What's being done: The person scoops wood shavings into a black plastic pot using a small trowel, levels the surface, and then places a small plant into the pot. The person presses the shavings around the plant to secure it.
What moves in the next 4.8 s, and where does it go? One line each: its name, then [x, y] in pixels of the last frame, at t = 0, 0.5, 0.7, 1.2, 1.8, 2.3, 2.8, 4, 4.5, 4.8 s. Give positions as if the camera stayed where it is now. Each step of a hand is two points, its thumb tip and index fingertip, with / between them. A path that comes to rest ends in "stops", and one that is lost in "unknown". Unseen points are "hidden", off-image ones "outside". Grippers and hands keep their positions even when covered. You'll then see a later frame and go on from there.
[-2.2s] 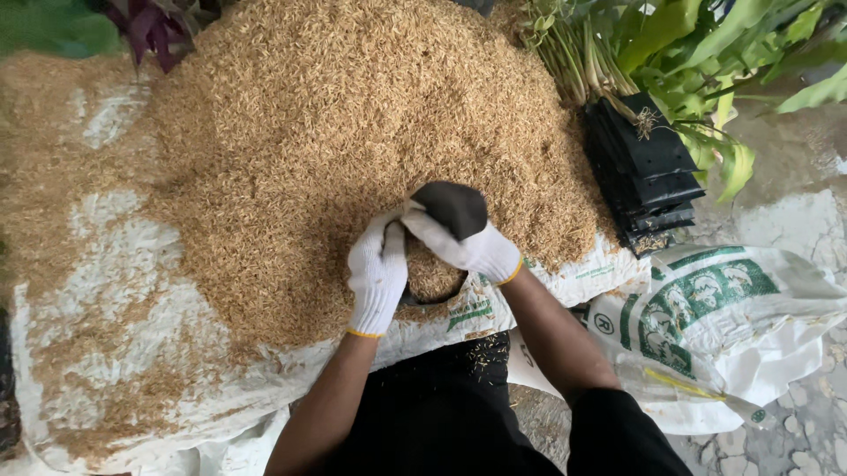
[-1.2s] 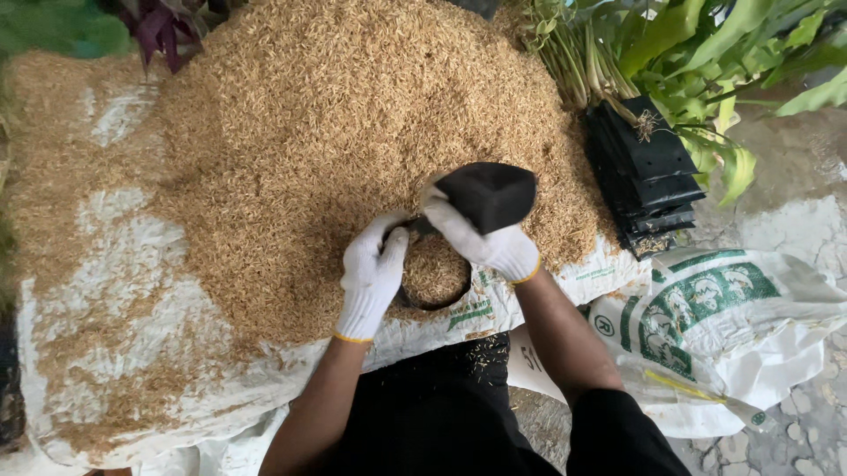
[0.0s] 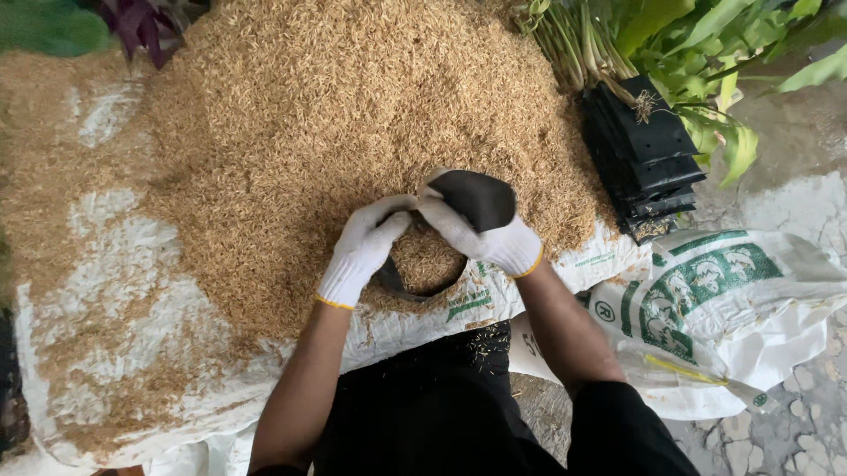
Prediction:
small black trowel: [463, 202] [422, 221] [463, 202] [432, 204] [477, 193] [420, 223] [446, 209] [422, 220] [440, 206] [415, 210]
left hand: [409, 213]/[419, 197] [394, 209]/[399, 204] [382, 222]/[388, 208] [400, 197]/[406, 195] [415, 218]/[427, 205] [398, 213]/[396, 209] [409, 212]/[417, 206] [397, 211]/[400, 203] [408, 202]/[414, 193] [387, 208]/[398, 200]
right hand: [424, 205]/[420, 201] [392, 215]/[394, 224] [405, 206]/[406, 209] [398, 200]/[398, 208] [437, 190]/[435, 204] [387, 219]/[398, 226] [414, 208]/[413, 212] [386, 219]/[398, 223] [402, 206]/[412, 213] [388, 209]/[396, 219]

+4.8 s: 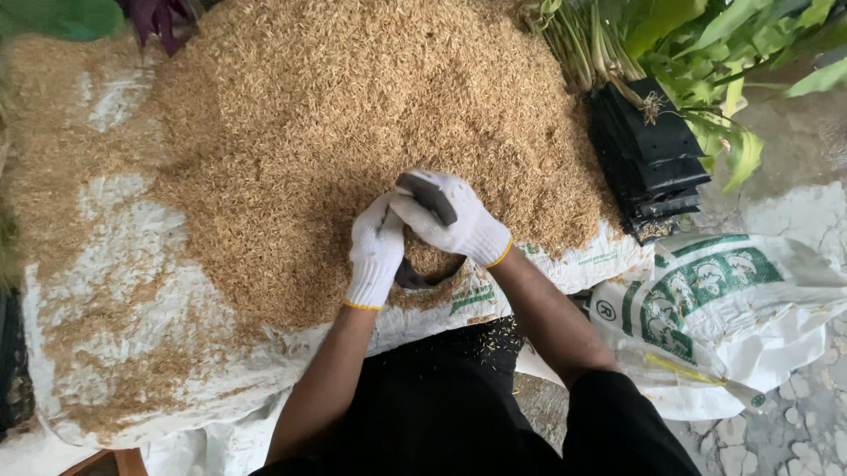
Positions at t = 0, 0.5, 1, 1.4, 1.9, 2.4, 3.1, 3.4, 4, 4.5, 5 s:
small black trowel: [426, 200] [462, 187] [500, 179] [508, 122] [555, 226] [498, 235] hidden hidden hidden hidden hidden
left hand: [396, 199]/[408, 191] [421, 198]/[425, 190] [423, 204]/[423, 178] [444, 207]/[429, 185] [411, 232]/[390, 189] [421, 227]/[390, 189] [435, 243]/[393, 182] [435, 234]/[397, 187] [434, 239]/[404, 192] [423, 236]/[409, 209] [424, 221]/[408, 204]
right hand: [400, 198]/[407, 208] [422, 192]/[425, 203] [470, 162]/[441, 175] [434, 179]/[440, 160] [578, 262]/[576, 258] [490, 268]/[498, 273] [442, 221]/[450, 202] [426, 223]/[433, 212] [420, 228]/[428, 212] [399, 238]/[412, 222] [398, 247]/[415, 222]

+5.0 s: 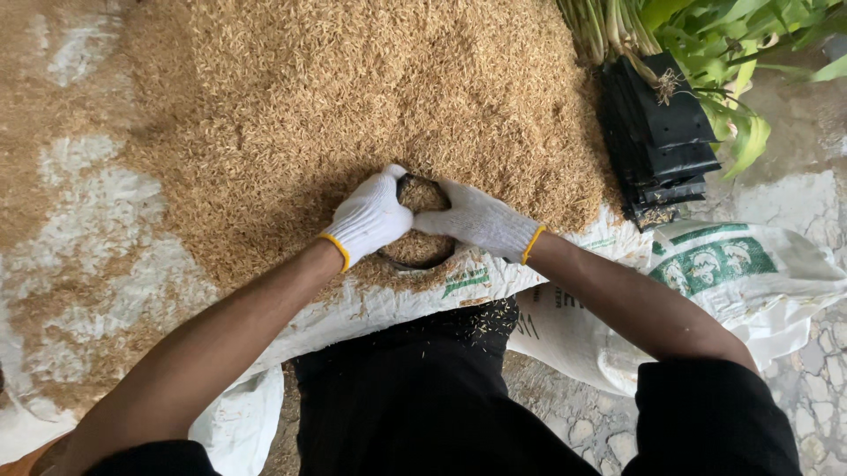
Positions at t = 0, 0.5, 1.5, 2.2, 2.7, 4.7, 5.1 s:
green plant stalk: hidden hidden hidden hidden hidden [618, 25] outside
left hand: [420, 204]/[403, 184] [399, 212]/[400, 173] [400, 224]/[399, 184] [402, 221]/[397, 167] [395, 193]/[396, 156] unknown
right hand: [391, 232]/[410, 204] [399, 226]/[421, 197] [431, 229]/[421, 202] [427, 213]/[424, 168] [483, 175]/[473, 143] [616, 4]/[620, 5] outside

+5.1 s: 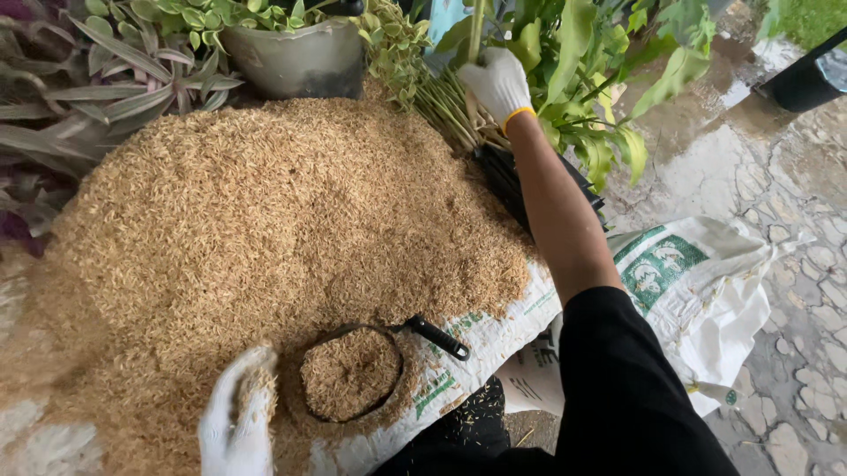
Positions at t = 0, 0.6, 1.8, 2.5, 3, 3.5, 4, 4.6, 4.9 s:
green plant stalk: [475, 56] [412, 264] [375, 364] [368, 360] [355, 367] [355, 350] [351, 350] [362, 363] [344, 336]
left hand: [267, 390]/[259, 351] [285, 391]/[271, 361] [309, 392]/[291, 360] [313, 381]/[294, 351] [313, 379]/[294, 350] [311, 386]/[288, 355] [318, 378]/[299, 348] [317, 359]/[310, 336] [322, 352]/[325, 337]
right hand: [467, 75]/[462, 77] [375, 320]/[363, 303] [325, 389]/[338, 382] [316, 389]/[331, 380] [322, 408]/[314, 398] [320, 387]/[314, 384] [317, 384]/[320, 381] [327, 399]/[329, 394] [325, 362]/[333, 358]

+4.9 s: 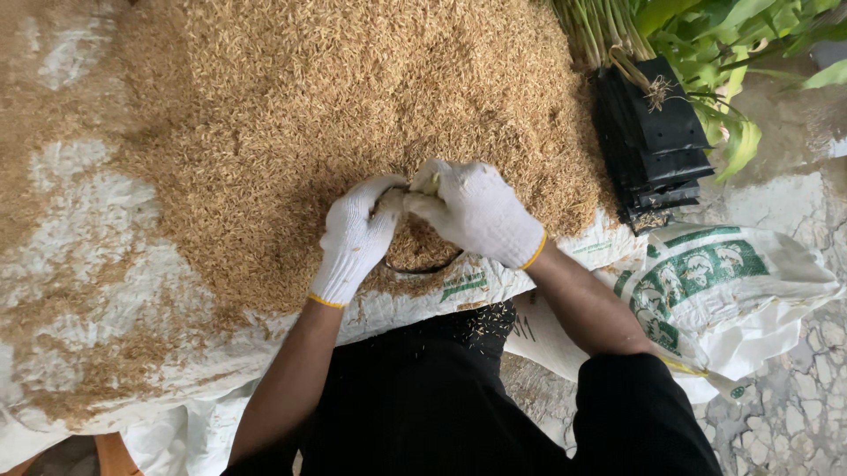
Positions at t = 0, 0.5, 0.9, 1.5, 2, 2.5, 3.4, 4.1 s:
green plant stalk: [426, 188] [447, 205] [435, 228] [439, 226] [442, 224] [448, 224] [410, 209] [405, 203]
left hand: [401, 195]/[406, 183] [399, 190]/[407, 181] [402, 191]/[411, 184] [390, 192]/[399, 180] [409, 194]/[412, 175] [434, 232]/[443, 206] [422, 221]/[427, 196] [383, 223]/[366, 206]
right hand: [411, 199]/[420, 198] [418, 220]/[414, 223] [415, 233]/[411, 237] [418, 266]/[407, 259] [504, 221]/[507, 197] [473, 251]/[486, 232] [452, 217]/[450, 193] [383, 219]/[401, 209]

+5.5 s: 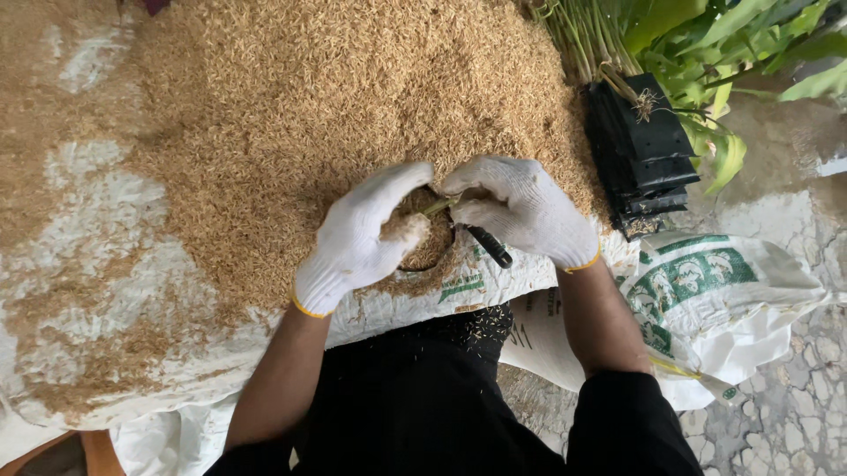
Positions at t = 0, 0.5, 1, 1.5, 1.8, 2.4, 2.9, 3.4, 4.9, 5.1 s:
small black trowel: [487, 243] [487, 243] [487, 243] [487, 243] [487, 243] [475, 228] [502, 222] [514, 222] [502, 219] [499, 208]
green plant stalk: [438, 206] [426, 219] [406, 220] [395, 218] [415, 216] hidden hidden hidden hidden hidden
left hand: [418, 220]/[428, 156] [360, 218]/[349, 180] [346, 218]/[356, 177] [377, 209]/[361, 174] [377, 203]/[382, 168] [417, 215]/[439, 192] [424, 216]/[439, 186] [424, 211]/[430, 188] [402, 199]/[433, 189] [402, 199]/[433, 190]
right hand: [452, 211]/[443, 188] [403, 235]/[399, 222] [389, 233]/[387, 225] [388, 236]/[380, 222] [426, 227]/[402, 183] [461, 244]/[481, 236] [509, 242]/[518, 232] [538, 239]/[542, 221] [562, 300]/[569, 239] [555, 300]/[570, 239]

